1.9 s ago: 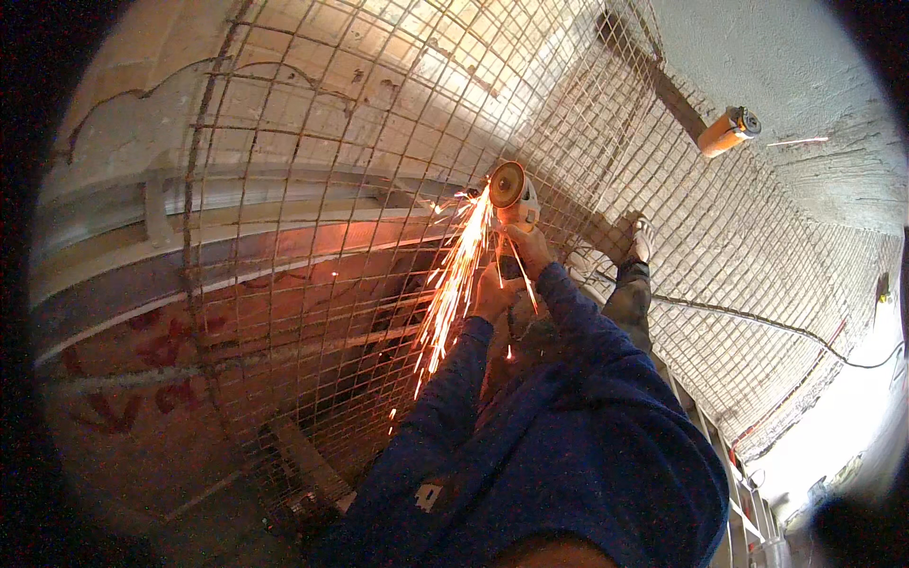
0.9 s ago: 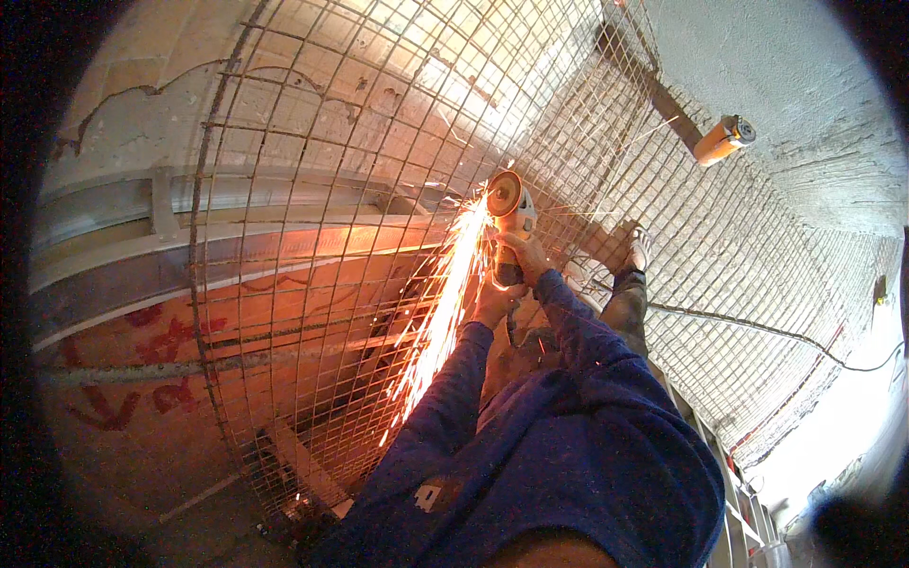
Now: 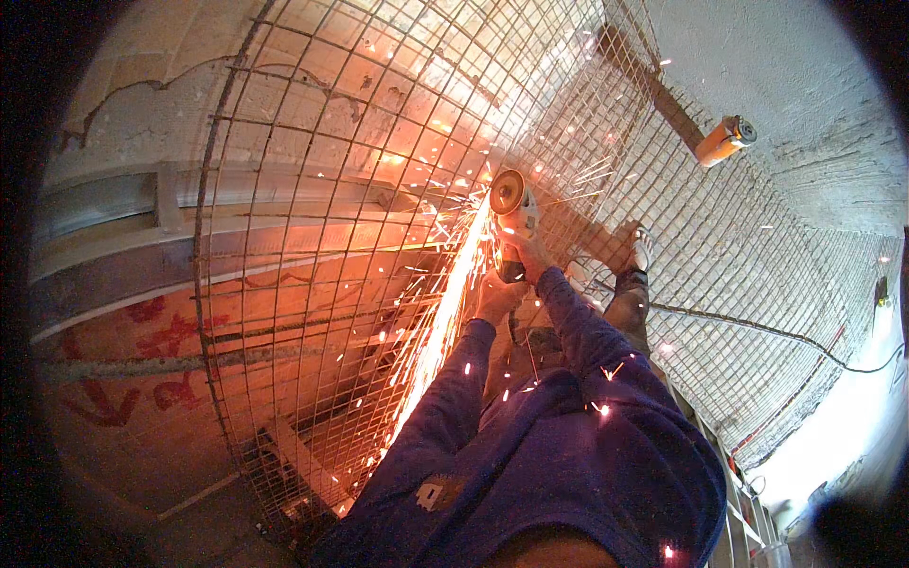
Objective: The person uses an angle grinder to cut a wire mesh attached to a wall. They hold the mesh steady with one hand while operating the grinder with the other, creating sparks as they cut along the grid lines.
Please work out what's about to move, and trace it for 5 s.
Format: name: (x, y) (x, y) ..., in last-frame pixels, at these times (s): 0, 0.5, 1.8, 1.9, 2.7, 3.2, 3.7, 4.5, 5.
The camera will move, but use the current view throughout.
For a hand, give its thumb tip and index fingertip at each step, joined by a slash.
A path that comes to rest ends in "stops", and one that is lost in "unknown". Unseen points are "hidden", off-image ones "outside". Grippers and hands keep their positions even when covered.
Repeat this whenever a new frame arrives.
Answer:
orange corded angle grinder with cutting disc: (514, 223) (513, 223) (525, 206) (524, 205) (523, 206) (523, 208) (523, 206) (539, 194) (536, 188)
left hand: (526, 285)/(516, 283) (528, 282)/(511, 280) (533, 269)/(518, 260) (532, 270)/(517, 261) (533, 270)/(519, 263) (534, 268)/(524, 269) (534, 269)/(523, 266) (542, 258)/(528, 251) (546, 249)/(531, 242)
right hand: (504, 236)/(499, 237) (503, 235)/(502, 236) (513, 217)/(512, 216) (513, 217)/(512, 217) (518, 218)/(511, 212) (510, 221)/(512, 224) (515, 220)/(513, 224) (524, 208)/(527, 205) (525, 197)/(524, 198)

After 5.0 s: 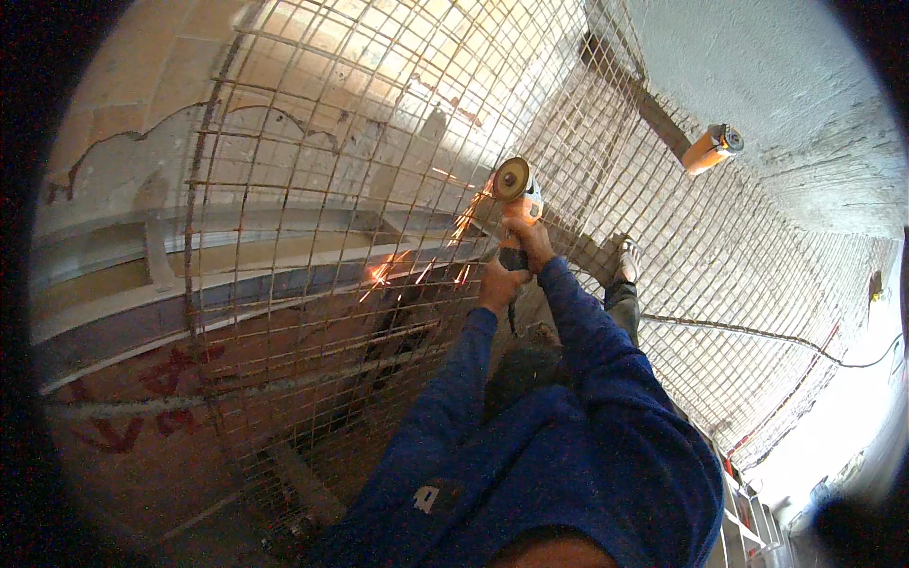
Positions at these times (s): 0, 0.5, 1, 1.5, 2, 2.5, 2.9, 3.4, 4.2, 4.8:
orange corded angle grinder with cutting disc: (518, 212) (518, 210) (517, 208) (517, 206) (517, 205) (518, 206) (515, 209) (530, 197) (527, 188) (526, 190)
left hand: (530, 273)/(515, 265) (527, 271)/(515, 267) (530, 273)/(517, 265) (530, 271)/(518, 268) (525, 273)/(519, 265) (529, 271)/(517, 269) (534, 266)/(518, 266) (538, 261)/(524, 255) (540, 250)/(521, 243) (539, 254)/(526, 249)
right hand: (508, 221)/(508, 221) (506, 222)/(502, 224) (506, 218)/(502, 222) (508, 219)/(513, 230) (509, 220)/(509, 218) (510, 222)/(508, 221) (506, 220)/(505, 221) (519, 206)/(517, 203) stops

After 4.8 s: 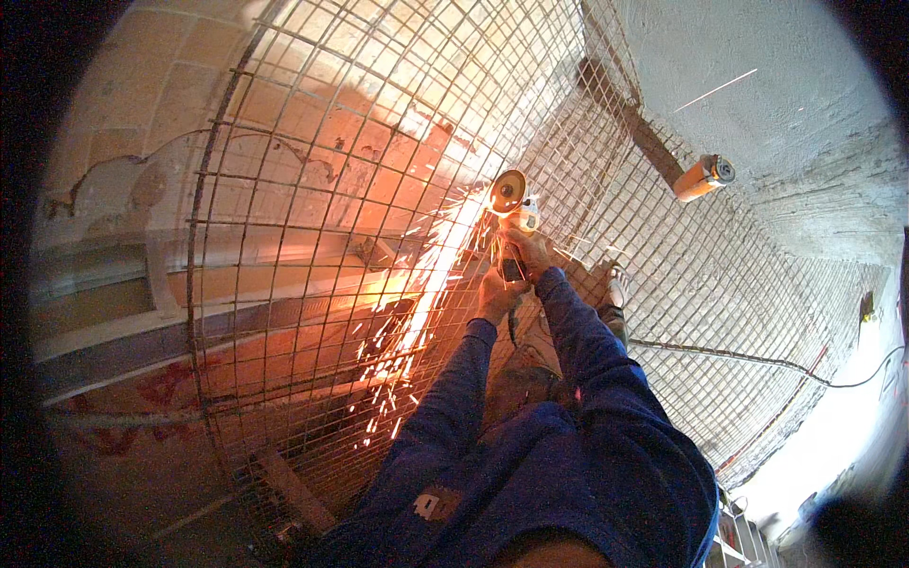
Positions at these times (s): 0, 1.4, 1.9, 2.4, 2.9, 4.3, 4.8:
orange corded angle grinder with cutting disc: (516, 222) (513, 223) (529, 206) (526, 202) (524, 202) (528, 216) (542, 247)
left hand: (526, 285)/(514, 278) (525, 285)/(511, 279) (534, 270)/(518, 263) (534, 264)/(519, 257) (536, 262)/(524, 260) (538, 277)/(517, 269) (546, 324)/(530, 309)
right hand: (506, 233)/(504, 227) (502, 233)/(503, 233) (520, 216)/(516, 208) (516, 211)/(512, 209) (517, 214)/(511, 216) (517, 226)/(518, 225) (529, 260)/(530, 257)

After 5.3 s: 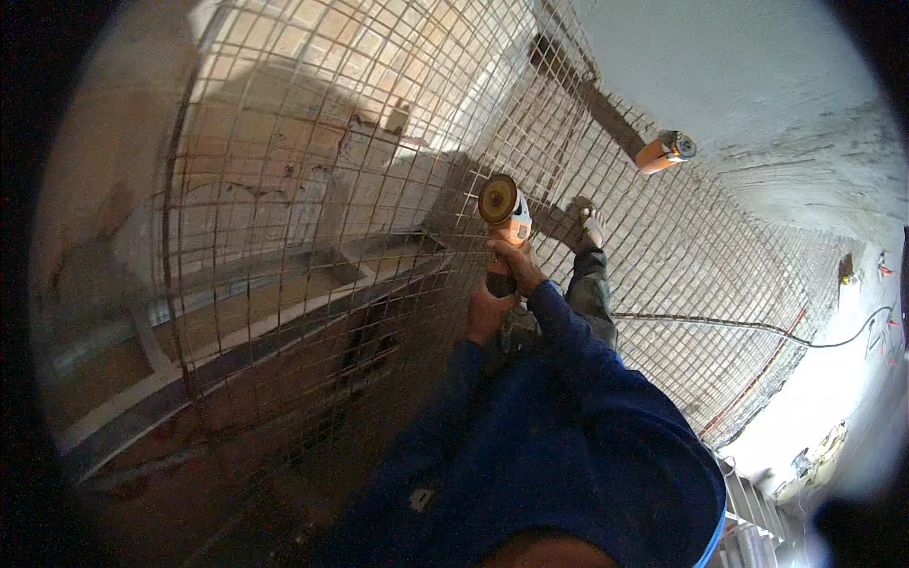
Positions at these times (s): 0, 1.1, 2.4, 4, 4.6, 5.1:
orange corded angle grinder with cutting disc: (506, 230) (506, 202) (492, 177) (490, 179) (498, 181) (503, 155)
left hand: (518, 293)/(501, 284) (518, 262)/(501, 255) (506, 237)/(495, 231) (507, 244)/(493, 244) (512, 237)/(497, 234) (518, 214)/(504, 211)
right hand: (494, 244)/(494, 241) (499, 215)/(494, 207) (482, 186)/(480, 187) (482, 186)/(481, 192) (486, 192)/(486, 190) (494, 164)/(492, 163)

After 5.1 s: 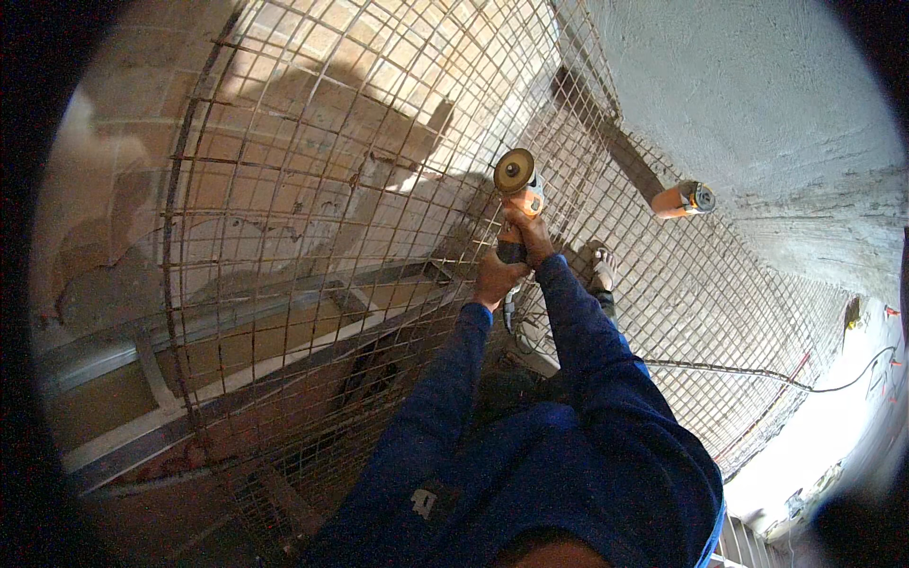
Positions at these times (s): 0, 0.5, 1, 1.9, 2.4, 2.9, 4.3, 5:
orange corded angle grinder with cutting disc: (518, 203) (514, 202) (515, 200) (513, 203) (521, 207) (529, 181) (523, 180) (539, 176)
left hand: (529, 266)/(515, 260) (524, 264)/(511, 258) (528, 262)/(514, 257) (525, 267)/(515, 265) (535, 265)/(521, 261) (542, 245)/(525, 243) (531, 245)/(521, 243) (546, 240)/(530, 240)
right hand: (509, 212)/(506, 210) (505, 210)/(501, 209) (502, 213)/(500, 214) (504, 212)/(499, 212) (509, 215)/(509, 213) (517, 189)/(515, 185) (515, 187)/(506, 189) (527, 184)/(526, 180)

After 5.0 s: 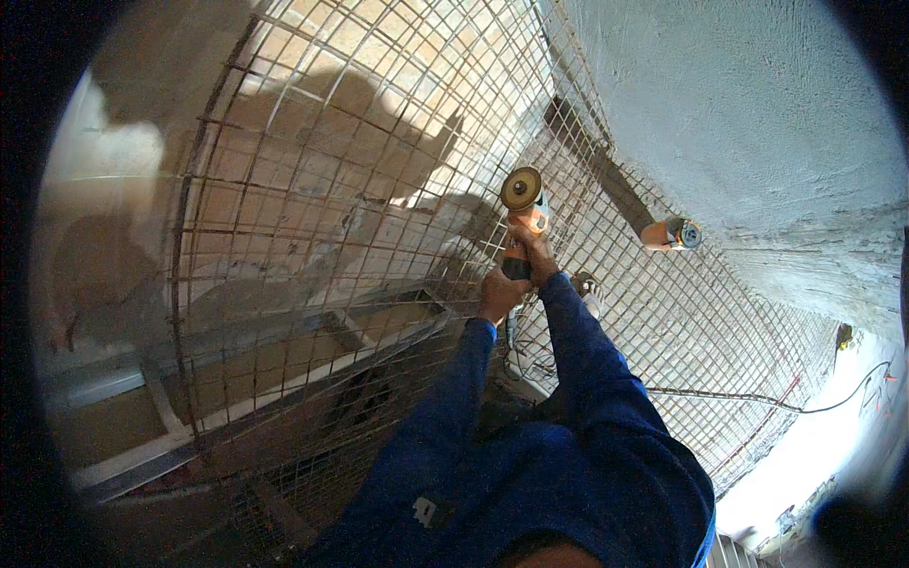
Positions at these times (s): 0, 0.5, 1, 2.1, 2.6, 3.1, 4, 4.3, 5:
orange corded angle grinder with cutting disc: (525, 219) (526, 203) (522, 202) (516, 209) (537, 189) (535, 181) (531, 182) (533, 183) (551, 221)
left hand: (530, 282)/(516, 280) (532, 267)/(520, 264) (529, 264)/(517, 260) (532, 270)/(512, 265) (546, 251)/(530, 249) (546, 244)/(535, 244) (544, 247)/(532, 241) (544, 246)/(533, 245) (557, 287)/(533, 278)
right hand: (513, 228)/(513, 222) (513, 212)/(512, 206) (512, 211)/(507, 205) (507, 216)/(504, 219) (526, 196)/(524, 195) (525, 189)/(523, 185) (525, 191)/(520, 188) (523, 192)/(519, 191) (540, 229)/(536, 230)

